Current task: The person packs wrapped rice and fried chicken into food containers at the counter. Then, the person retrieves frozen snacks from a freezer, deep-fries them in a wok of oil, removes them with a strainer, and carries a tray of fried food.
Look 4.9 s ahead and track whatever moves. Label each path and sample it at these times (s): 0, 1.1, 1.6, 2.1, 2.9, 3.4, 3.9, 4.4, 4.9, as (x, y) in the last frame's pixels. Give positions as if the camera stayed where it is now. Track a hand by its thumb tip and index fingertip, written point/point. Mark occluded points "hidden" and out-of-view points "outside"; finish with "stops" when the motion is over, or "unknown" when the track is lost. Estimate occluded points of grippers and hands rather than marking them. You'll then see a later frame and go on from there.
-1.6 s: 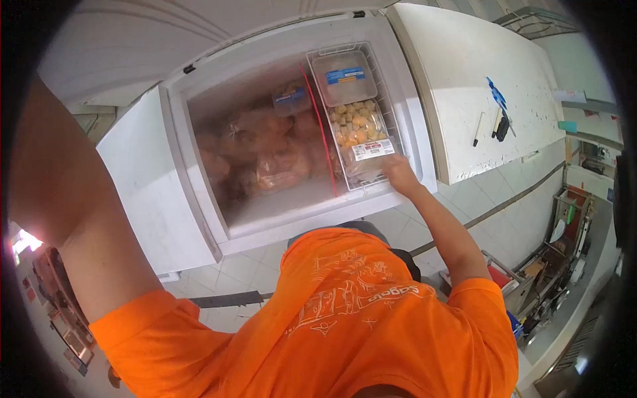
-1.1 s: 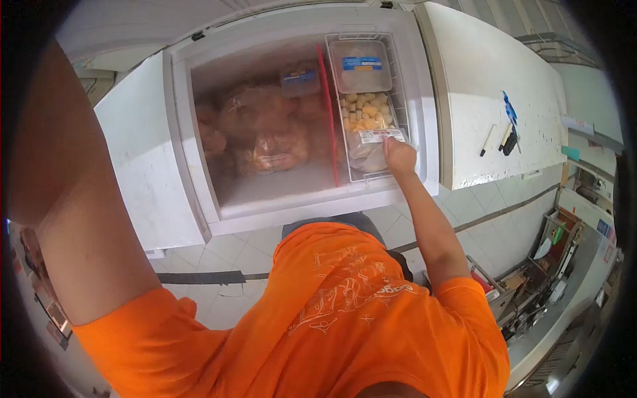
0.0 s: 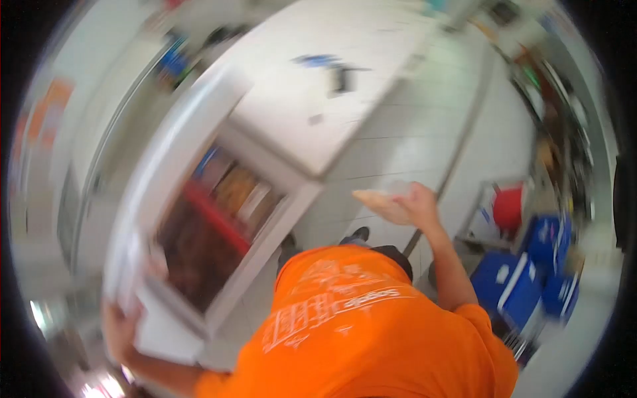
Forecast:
clear bag of frozen nuggets: (384, 204) (514, 135) (532, 115) (549, 118) (576, 190) (571, 205) (572, 206) (572, 208) (572, 214)
black-handled scissors: hidden (579, 153) (554, 176) (552, 184) (584, 193) (586, 210) (585, 213) (585, 214) (580, 221)
left hand: (134, 303)/(121, 297) (533, 122)/(531, 123) (543, 106)/(543, 107) (558, 110)/(559, 113) (587, 181)/(587, 182) (583, 205)/(583, 207) (583, 211)/(583, 212) (583, 215)/(583, 215) (584, 219)/(584, 220)
right hand: (395, 194)/(408, 200) (551, 127)/(552, 128) (548, 181)/(549, 184) (547, 188)/(547, 192) (579, 195)/(580, 200) (582, 210)/(582, 214) (581, 212)/(580, 216) (582, 212)/(580, 216) (577, 217)/(576, 223)

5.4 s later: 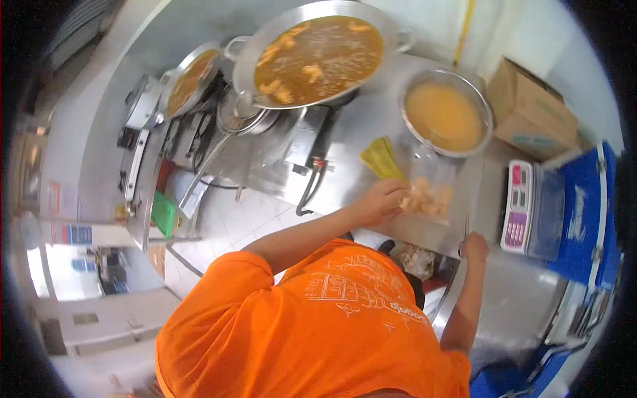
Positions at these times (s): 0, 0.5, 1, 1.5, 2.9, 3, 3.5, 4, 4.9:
clear bag of frozen nuggets: (428, 192) (410, 189) stops
large long-handled mesh strainer: (245, 112) (245, 112) (236, 97) (219, 94) (299, 33) (291, 34) (272, 52) (291, 49) (241, 39)
small mesh skimmer: (245, 104) (245, 104) (246, 77) (229, 115) (340, 54) (326, 63) (293, 69) (298, 35) (299, 65)
fried chicken pieces: (294, 68) (294, 68) (294, 68) (294, 68) (294, 68) (294, 68) (302, 64) (301, 51) (253, 41)
left hand: (397, 208)/(401, 199) (184, 187)/(206, 184) (187, 182)/(188, 179) (177, 185)/(176, 181) (184, 102)/(186, 94) (178, 105)/(181, 98) (183, 96)/(187, 105) (190, 110)/(196, 117) (160, 128)/(169, 128)
right hand: (459, 243)/(468, 240) (253, 187)/(259, 178) (242, 141)/(247, 131) (240, 154)/(235, 138) (351, 85)/(357, 84) (331, 89)/(335, 93) (292, 92)/(296, 94) (295, 83)/(306, 73) (301, 98)/(305, 100)

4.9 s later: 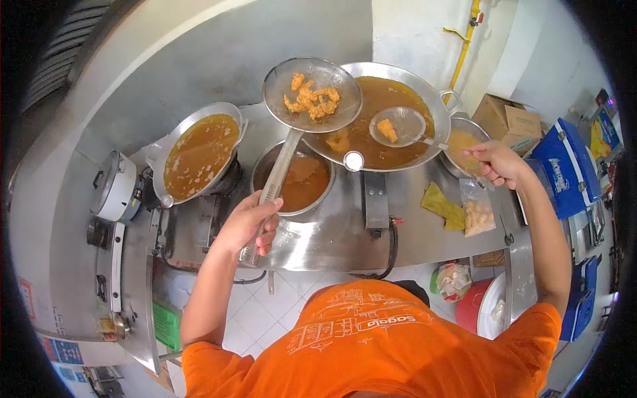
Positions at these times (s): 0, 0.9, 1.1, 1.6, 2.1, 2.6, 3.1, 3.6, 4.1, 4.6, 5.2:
large long-handled mesh strainer: (313, 95) (332, 76) (325, 75) (313, 99) (318, 116) (246, 138) (254, 180) (266, 194) (272, 180) (274, 193) (262, 206)
small mesh skimmer: (397, 126) (355, 121) (348, 127) (391, 89) (405, 66) (402, 127) (318, 121) (351, 85) (393, 106) (340, 129) (296, 119)
fried chicken pieces: (313, 99) (334, 82) (328, 80) (320, 100) (336, 108) (266, 127) (270, 172) (279, 188) (286, 174) (287, 189) (275, 201)
left hand: (280, 199)/(283, 200) (255, 176)/(269, 183) (260, 178)/(270, 185) (278, 193)/(283, 196) (259, 233)/(275, 227) (235, 297)/(240, 277) (257, 333)/(255, 314) (270, 322)/(269, 308) (270, 277)/(278, 276) (269, 296)/(279, 294) (261, 330)/(265, 323)
right hand: (475, 154)/(466, 156) (409, 141)/(404, 140) (416, 146)/(407, 149) (467, 134)/(460, 120) (464, 120)/(456, 103) (425, 150)/(422, 150) (385, 148)/(379, 140) (417, 122)/(409, 105) (431, 136)/(431, 133) (386, 149)/(381, 141) (387, 159)/(377, 139)

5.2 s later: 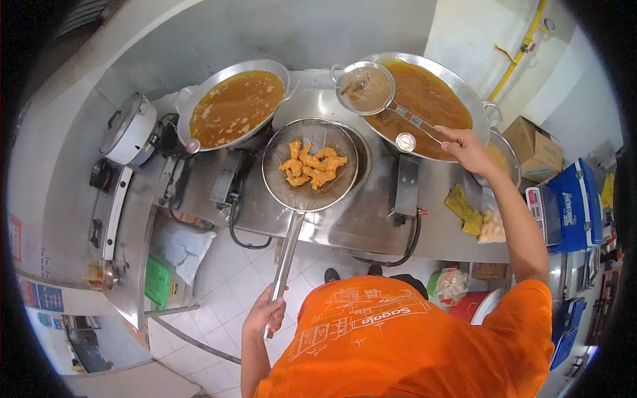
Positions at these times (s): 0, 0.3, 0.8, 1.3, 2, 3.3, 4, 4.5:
large long-handled mesh strainer: (310, 165) (298, 174) (298, 173) (318, 155) (321, 156) (323, 157) (316, 160) (303, 170)
small mesh skimmer: (364, 88) (333, 126) (333, 108) (460, 80) (410, 120) (459, 115) (379, 96) (356, 160)
fried chicken pieces: (312, 166) (300, 175) (300, 174) (318, 156) (321, 157) (322, 156) (318, 161) (305, 171)
left hand: (283, 298)/(287, 290) (271, 314)/(275, 304) (264, 310)/(268, 299) (290, 270)/(293, 262) (294, 262)/(302, 261) (295, 263)/(303, 263) (292, 294)/(294, 284) (280, 311)/(280, 298)
right hand: (443, 147)/(436, 127) (411, 188)/(396, 165) (422, 187)/(406, 159) (490, 123)/(489, 121) (435, 145)/(432, 137) (481, 157)/(479, 156) (443, 148)/(438, 134) (381, 205)/(377, 189)

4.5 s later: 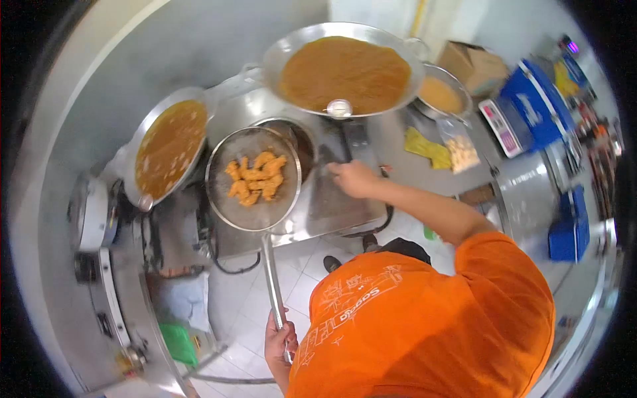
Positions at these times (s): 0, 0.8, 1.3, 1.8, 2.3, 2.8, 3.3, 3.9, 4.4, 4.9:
large long-handled mesh strainer: (253, 179) (294, 157) stops
fried chicken pieces: (255, 179) (293, 156) stops
steel tray with crumbs: hidden (579, 156) (579, 156) (579, 156) (579, 156) (578, 153) (580, 155) (574, 163) (575, 189) (544, 180)
stack of steel trays: hidden (574, 161) (574, 161) (574, 161) (573, 159) (573, 159) (574, 165) (551, 178) stops
left hand: (289, 322)/(284, 309) (480, 220)/(481, 204) (540, 185)/(542, 171) (539, 185)/(539, 170) (539, 184)/(538, 170) (539, 184)/(537, 170) (540, 183)/(539, 169) (539, 183)/(541, 170) (545, 170)/(540, 178) (505, 216)/(497, 204)
right hand: (339, 180)/(329, 166) (520, 220)/(516, 217) (557, 194)/(557, 194) (568, 169)/(571, 169) (574, 169)/(574, 170) (572, 169)/(573, 167) (569, 172)/(569, 174) (571, 179)/(570, 181) (567, 216)/(565, 217) (545, 208)/(541, 209)

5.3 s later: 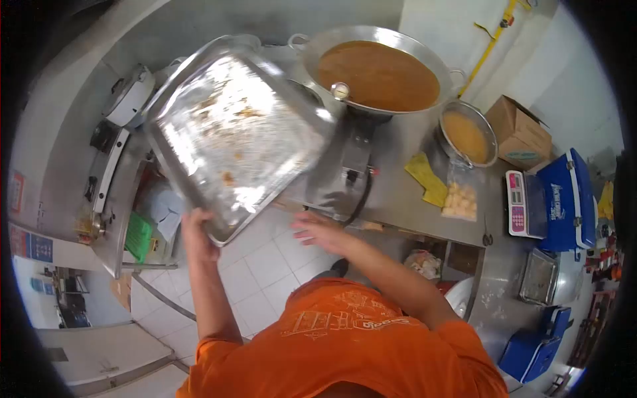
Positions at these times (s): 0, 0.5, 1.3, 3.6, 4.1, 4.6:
clear bag of frozen nuggets: (461, 196) (461, 196) (461, 196) (296, 130) (248, 120) (213, 60)
large long-handled mesh strainer: (269, 115) (270, 116) (245, 125) (221, 49) stops
fried chicken pieces: (267, 114) (266, 117) (240, 164) (353, 267) (224, 200) hidden
steel tray with crumbs: (239, 134) (174, 210) (241, 175) (367, 277) (340, 278) (340, 278)
left hand: (206, 214)/(202, 204) (182, 257)/(180, 253) (232, 217)/(233, 212) (294, 104)/(290, 109) (225, 129)/(232, 132) (136, 88)/(149, 85)
right hand: (298, 221)/(297, 217) (256, 195)/(258, 195) (321, 229)/(321, 209) (356, 305)/(357, 302) (229, 142)/(252, 138) (209, 51)/(226, 55)

